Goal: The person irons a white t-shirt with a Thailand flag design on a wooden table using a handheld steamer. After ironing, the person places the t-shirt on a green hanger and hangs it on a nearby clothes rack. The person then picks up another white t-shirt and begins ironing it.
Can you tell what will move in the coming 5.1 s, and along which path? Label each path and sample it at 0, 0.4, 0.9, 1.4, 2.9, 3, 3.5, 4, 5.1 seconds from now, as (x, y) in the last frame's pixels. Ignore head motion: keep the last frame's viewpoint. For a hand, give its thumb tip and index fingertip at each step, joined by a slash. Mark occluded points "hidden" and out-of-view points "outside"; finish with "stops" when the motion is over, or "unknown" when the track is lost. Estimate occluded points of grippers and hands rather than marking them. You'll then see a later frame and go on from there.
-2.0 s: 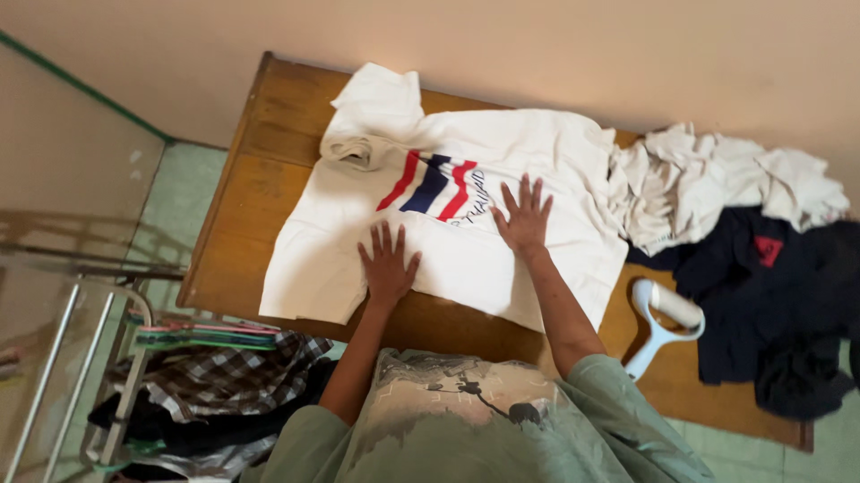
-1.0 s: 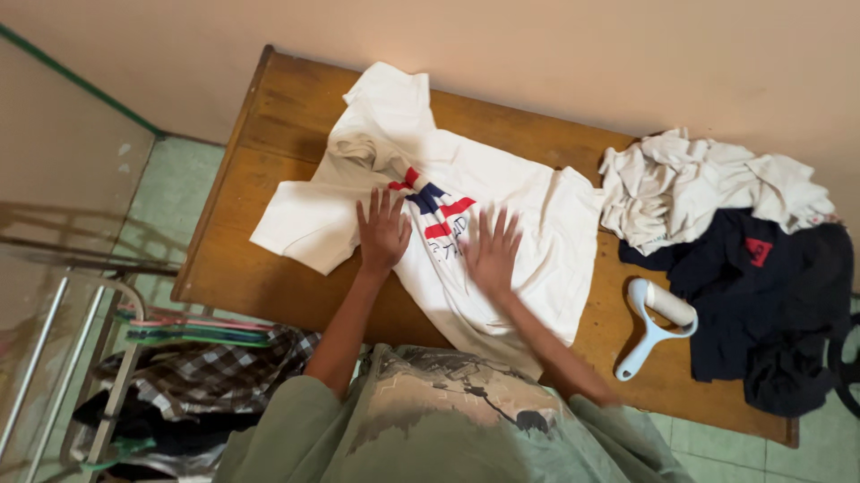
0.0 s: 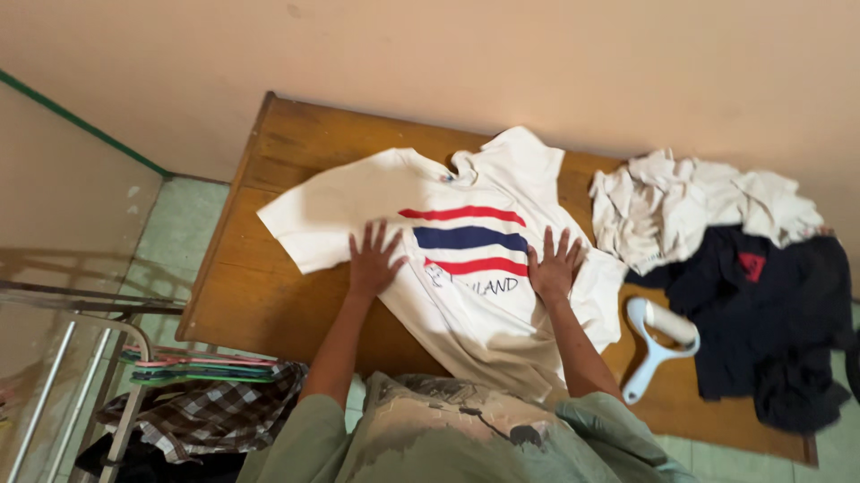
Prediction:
white t-shirt with Thailand flag: (464, 255) (458, 284) (458, 286) (456, 298) (445, 377) stops
green plastic hanger: hidden hidden hidden hidden hidden hidden (256, 482) (256, 482) outside
left hand: (406, 259)/(399, 230) (380, 278)/(384, 252) (418, 261)/(402, 225) (422, 291)/(408, 245) outside outside outside outside (255, 464)/(231, 450)
right hand: (529, 250)/(549, 228) (521, 313)/(553, 297) (494, 260)/(506, 232) (507, 281)/(526, 255) (284, 449)/(261, 421) (277, 464)/(247, 438) (271, 462)/(232, 457) (264, 453)/(244, 447) (236, 481)/(188, 466)

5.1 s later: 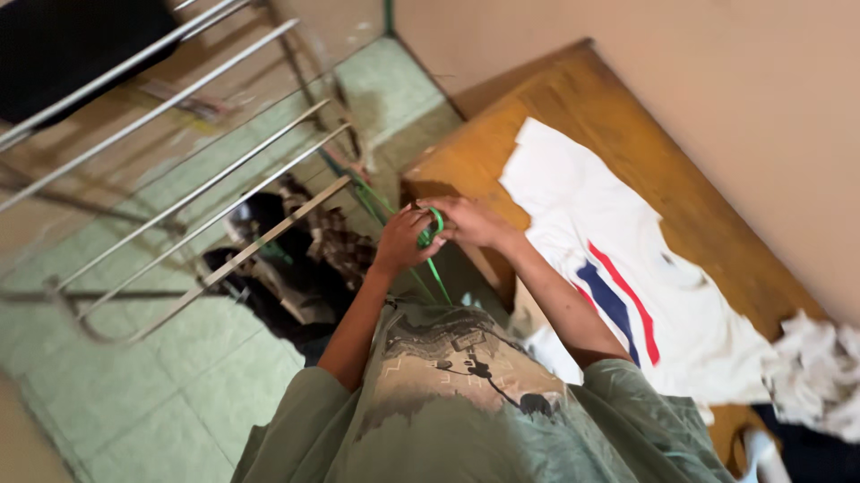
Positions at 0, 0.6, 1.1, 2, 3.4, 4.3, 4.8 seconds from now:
white t-shirt with Thailand flag: (618, 288) (618, 288) (618, 288) (581, 312) (588, 322) stops
green plastic hanger: (419, 248) (608, 228) (691, 293) (735, 315) (680, 244) (670, 239) (669, 226)
left hand: (441, 243)/(433, 219) (643, 224)/(628, 216) (709, 287)/(715, 265) (642, 218)/(634, 199) (689, 217)/(675, 216) (694, 223)/(687, 216) (689, 207)/(677, 200)
right hand: (438, 241)/(418, 202) (642, 236)/(657, 209) (693, 299)/(693, 301) (766, 321)/(753, 325) (675, 252)/(668, 259) (690, 312)/(688, 287) (708, 335)/(716, 321)

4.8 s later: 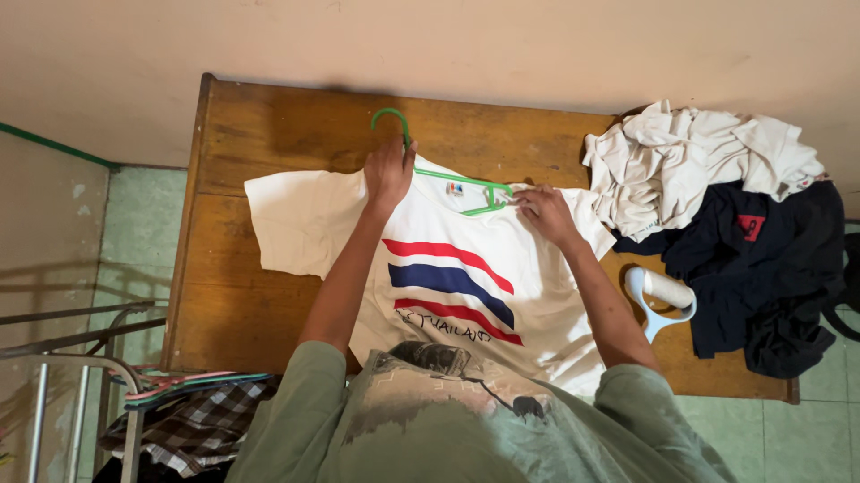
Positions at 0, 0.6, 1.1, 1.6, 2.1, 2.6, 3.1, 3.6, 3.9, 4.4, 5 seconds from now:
white t-shirt with Thailand flag: (450, 279) (454, 281) (453, 280) (457, 266) (460, 271) (460, 273) (460, 270) (461, 271) (461, 268) (461, 266) (463, 257)
green plastic hanger: (417, 170) (421, 172) (428, 176) (438, 160) (463, 161) (460, 163) (454, 156) (458, 162) (463, 160) (471, 154) (464, 147)
left hand: (415, 145)/(406, 147) (421, 149)/(412, 151) (434, 156)/(426, 156) (435, 158)/(421, 138) (403, 197)/(398, 174) (417, 179)/(405, 168) (410, 176)/(404, 167) (422, 179)/(410, 166) (419, 178)/(409, 167) (423, 174)/(418, 157) (421, 172)/(409, 168)
right hand: (520, 212)/(513, 199) (533, 197)/(530, 191) (518, 186)/(512, 178) (447, 177)/(447, 161) (482, 174)/(484, 165) (520, 170)/(529, 186) (513, 167)/(521, 168) (494, 179)/(498, 174) (499, 175)/(503, 169) (508, 168)/(509, 161) (504, 159)/(504, 154)

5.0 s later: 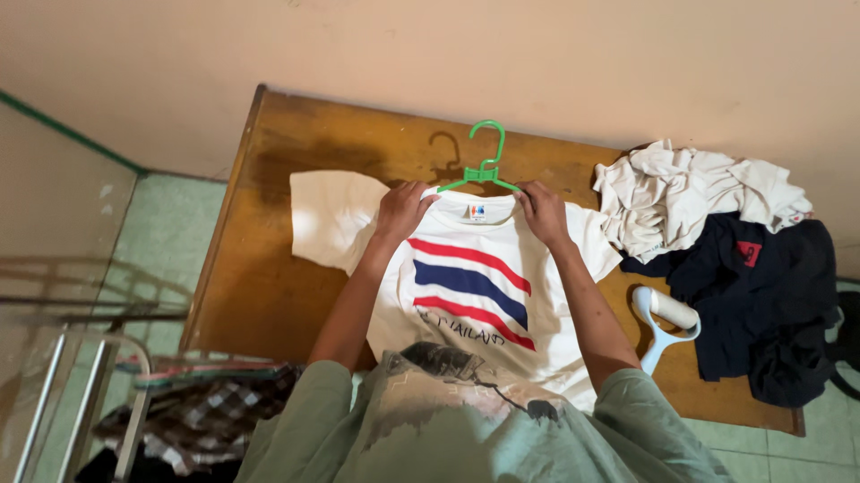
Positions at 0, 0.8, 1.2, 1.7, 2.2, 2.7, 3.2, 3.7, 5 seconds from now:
white t-shirt with Thailand flag: (470, 282) (415, 298) (396, 377) outside outside outside outside outside outside
green plastic hanger: (480, 177) (369, 223) (327, 327) outside outside outside outside outside outside
left hand: (437, 198)/(426, 192) (343, 265)/(329, 262) (319, 380)/(303, 379) outside outside outside outside outside outside
right hand: (517, 192)/(517, 186) (406, 211)/(404, 206) (360, 299)/(358, 295) (340, 458)/(334, 456) outside outside outside outside outside

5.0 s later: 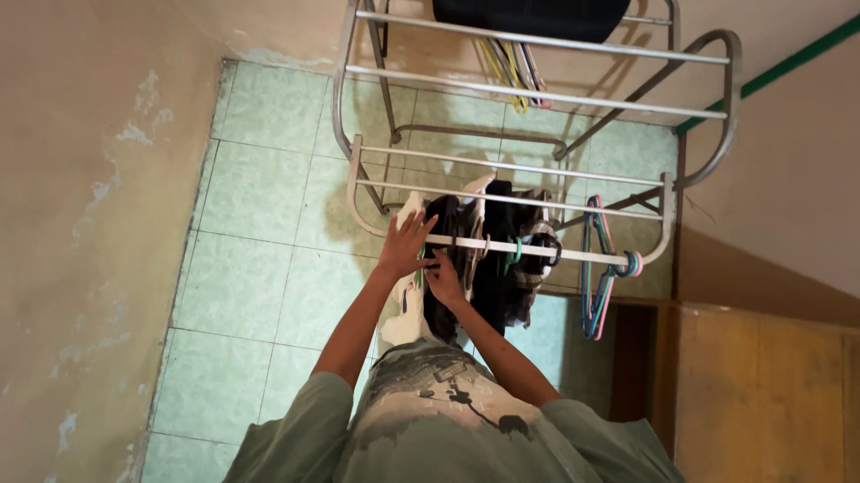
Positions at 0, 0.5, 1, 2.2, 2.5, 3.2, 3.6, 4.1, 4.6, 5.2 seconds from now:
white t-shirt with Thailand flag: (407, 295) (426, 295) hidden hidden hidden hidden hidden hidden hidden hidden
left hand: (428, 263)/(434, 217) (478, 238)/(483, 201) (688, 317)/(728, 299) outside outside outside outside outside outside outside
right hand: (424, 267)/(431, 242) (493, 255)/(503, 231) (747, 336)/(798, 342) outside outside outside outside outside outside outside

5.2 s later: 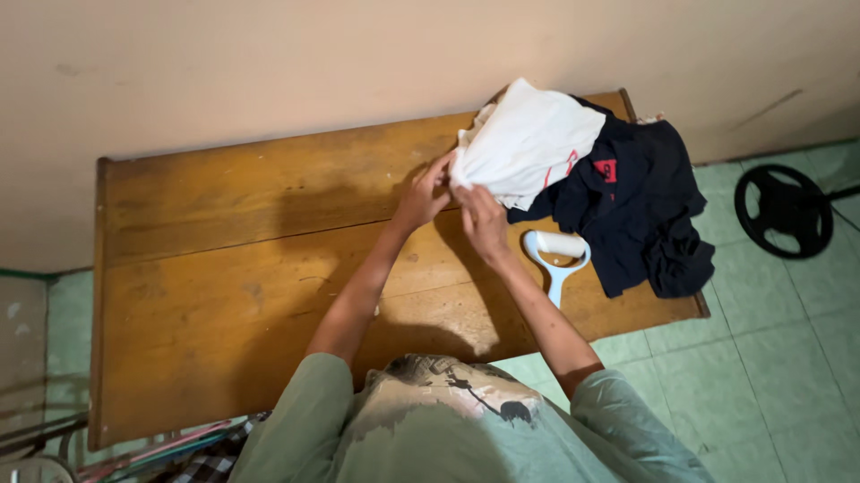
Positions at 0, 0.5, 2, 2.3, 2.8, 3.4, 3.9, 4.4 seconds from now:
white t-shirt with red and black print: (531, 138) (437, 160) (369, 208) (376, 215) (371, 210) (324, 237) (343, 251) (366, 244)
crumpled off-white garment: (514, 158) (514, 158) (514, 158) (514, 158) (519, 154) (512, 157) (489, 146) (489, 146)
left hand: (450, 193)/(451, 156) (350, 222)/(350, 207) (383, 201)/(373, 168) (404, 194)/(409, 168) (311, 214)/(315, 192) (278, 261)/(269, 241) (400, 314)/(402, 284) (340, 234)/(326, 206)
right hand: (467, 204)/(459, 187) (424, 206)/(425, 195) (433, 194)/(429, 168) (429, 198)/(436, 160) (478, 186)/(477, 155) (480, 182)/(483, 151) (367, 225)/(374, 200) (447, 200)/(450, 197)

